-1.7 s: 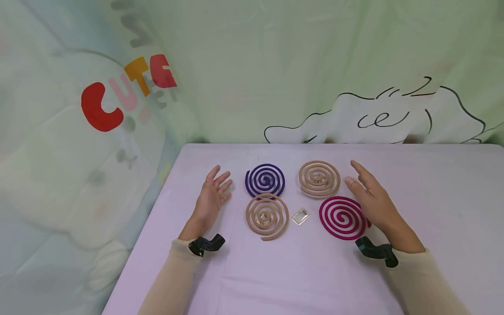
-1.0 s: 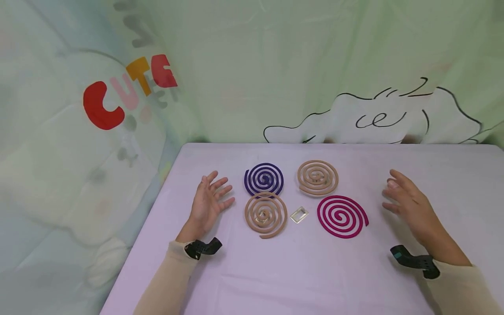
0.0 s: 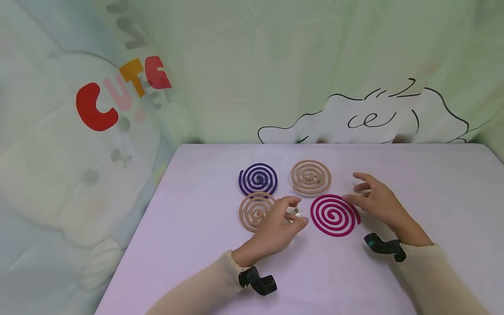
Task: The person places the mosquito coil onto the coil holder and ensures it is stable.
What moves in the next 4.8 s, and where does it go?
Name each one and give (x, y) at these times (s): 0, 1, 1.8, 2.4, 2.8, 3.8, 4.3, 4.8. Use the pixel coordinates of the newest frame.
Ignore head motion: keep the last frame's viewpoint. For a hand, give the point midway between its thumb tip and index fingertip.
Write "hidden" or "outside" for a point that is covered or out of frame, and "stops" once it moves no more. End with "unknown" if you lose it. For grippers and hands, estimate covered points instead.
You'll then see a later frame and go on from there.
small metal coil holder: (293, 214) hidden (298, 218) (302, 220) (304, 223) (304, 225) (305, 225) (308, 224)
right hand: (359, 184) (349, 204) (349, 205) (350, 206) (350, 208) (352, 206) (347, 206) (353, 202)

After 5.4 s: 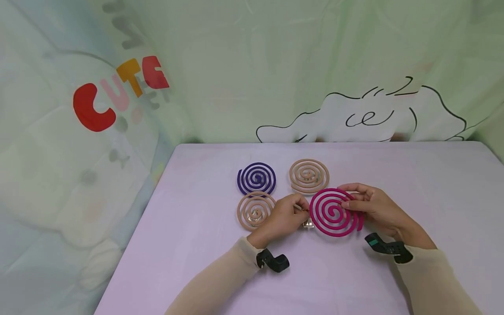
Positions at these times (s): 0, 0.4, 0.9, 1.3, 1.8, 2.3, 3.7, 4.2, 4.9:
magenta mosquito coil: (334, 213) (334, 210) (331, 209) (326, 209) (320, 207) stops
right hand: (351, 195) (350, 194) (347, 192) (341, 191) (334, 189) (333, 191) (330, 192) stops

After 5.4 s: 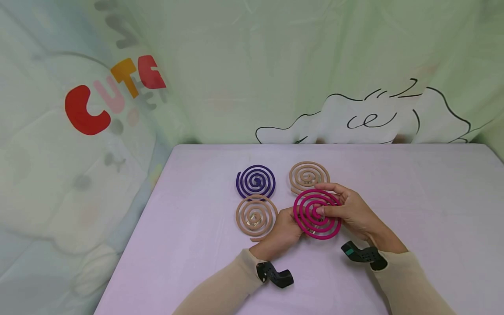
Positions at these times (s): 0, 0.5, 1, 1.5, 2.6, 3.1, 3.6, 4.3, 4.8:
left hand: (325, 218) (325, 217) (324, 215) (328, 222) (328, 222) (318, 214) (316, 210) stops

